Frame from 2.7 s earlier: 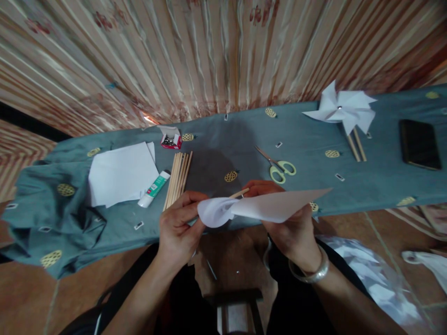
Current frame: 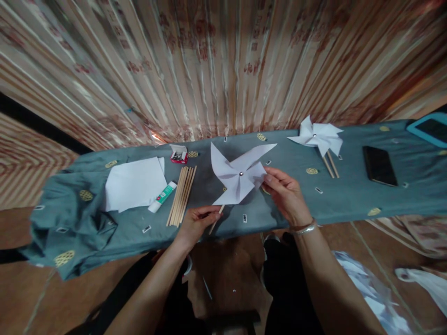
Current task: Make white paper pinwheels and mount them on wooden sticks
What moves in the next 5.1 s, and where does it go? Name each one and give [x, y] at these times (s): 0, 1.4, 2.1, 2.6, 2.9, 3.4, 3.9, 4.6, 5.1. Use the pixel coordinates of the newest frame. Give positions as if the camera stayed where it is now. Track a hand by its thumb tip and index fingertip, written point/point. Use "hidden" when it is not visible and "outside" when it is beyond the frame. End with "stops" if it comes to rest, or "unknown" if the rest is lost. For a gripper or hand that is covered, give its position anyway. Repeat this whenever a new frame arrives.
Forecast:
white paper pinwheel on a wooden stick: [240, 175] [240, 167] [235, 166] [235, 164] [233, 163] [233, 164] [236, 165] [229, 161] [232, 162]
left hand: [224, 215]/[222, 208] [227, 210]/[225, 203] stops
right hand: [264, 177]/[262, 170] [238, 190]/[238, 182] [268, 175]/[271, 168] [256, 180]/[260, 173] [249, 184]/[253, 183] [240, 188]/[244, 195] [232, 194]/[235, 200] [262, 177]/[262, 176] [257, 176]/[257, 169]

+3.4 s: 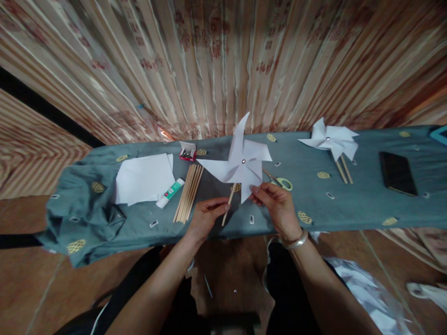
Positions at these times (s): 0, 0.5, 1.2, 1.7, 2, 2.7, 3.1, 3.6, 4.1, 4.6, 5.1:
right hand: [250, 188]/[253, 195] [242, 193]/[244, 199] [273, 178]/[273, 177] [267, 177]/[268, 169] [263, 181]/[263, 178] [253, 188]/[252, 198] [244, 193]/[244, 205] [239, 196]/[238, 208] [265, 183]/[262, 195] [276, 177]/[279, 171] [269, 180]/[272, 176]

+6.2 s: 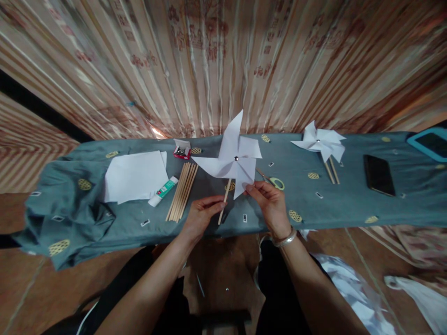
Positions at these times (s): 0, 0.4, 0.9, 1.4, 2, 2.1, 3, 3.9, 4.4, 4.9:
white paper pinwheel on a wooden stick: [236, 160] [238, 160] [244, 161] [245, 168] [245, 171] [244, 170] [234, 167] [231, 166] [234, 167] [235, 168]
left hand: [228, 204]/[225, 198] [230, 205]/[227, 198] [234, 205]/[232, 199] [235, 217]/[231, 208] [235, 222]/[231, 212] [235, 221]/[231, 212] [229, 216]/[224, 209] stops
right hand: [245, 187]/[247, 191] [239, 191]/[243, 195] [247, 190]/[247, 197] [277, 174]/[275, 170] [275, 173]/[268, 173] [274, 172]/[268, 174] [261, 184]/[259, 187] [246, 197]/[243, 206] [240, 200]/[238, 213] [233, 205]/[231, 217]

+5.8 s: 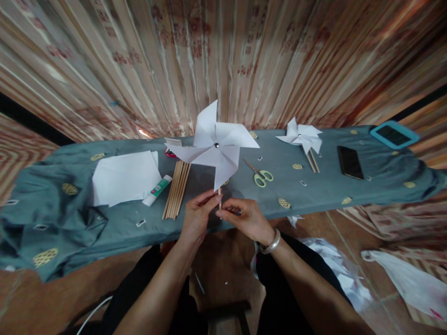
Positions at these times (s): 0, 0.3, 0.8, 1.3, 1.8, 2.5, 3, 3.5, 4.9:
white paper pinwheel on a wooden stick: [217, 147] [217, 147] [245, 130] [292, 127] [296, 132] [289, 134] [287, 140] stops
left hand: [224, 197]/[219, 190] [224, 198]/[219, 191] [223, 195]/[219, 191] [222, 193]/[221, 197] [216, 195]/[217, 198] [214, 196]/[215, 201] [211, 203]/[210, 201] [188, 197]/[190, 197] [125, 197]/[134, 194]
right hand: [216, 212]/[219, 216] [216, 213]/[219, 217] [232, 194]/[233, 201] [286, 173]/[286, 178] [299, 170]/[301, 174] [296, 167]/[302, 170] [302, 177]/[305, 181] [227, 195]/[226, 187] [218, 201]/[220, 185]

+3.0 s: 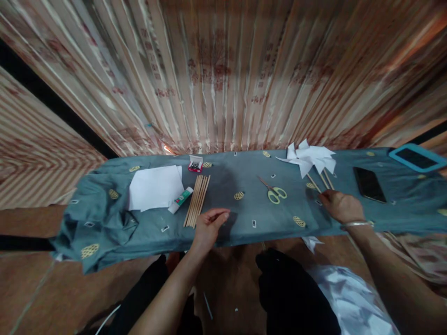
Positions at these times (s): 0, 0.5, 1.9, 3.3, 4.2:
white square paper sheet: [156, 187] [156, 187] [154, 186] [234, 205] [230, 201]
left hand: [230, 214]/[229, 212] [211, 206]/[211, 207] [154, 203]/[161, 201] [243, 220]/[242, 215] [222, 218]/[224, 203]
right hand: [318, 196]/[322, 200] [243, 208]/[241, 201] [234, 214]/[236, 198] [254, 222]/[243, 217] [241, 199]/[238, 195]

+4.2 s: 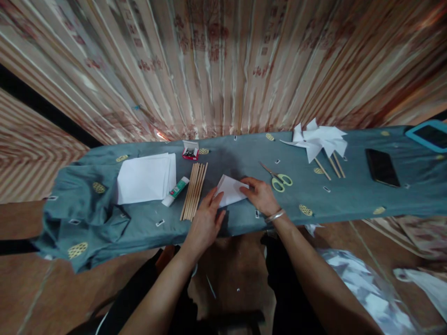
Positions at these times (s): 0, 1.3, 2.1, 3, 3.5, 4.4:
left hand: [221, 209]/[223, 193] [235, 226]/[238, 204] unknown
right hand: [242, 188]/[238, 184] [239, 184]/[237, 179] [238, 185]/[237, 178] [265, 188]/[271, 172] [249, 208]/[239, 199] [255, 199]/[249, 187]

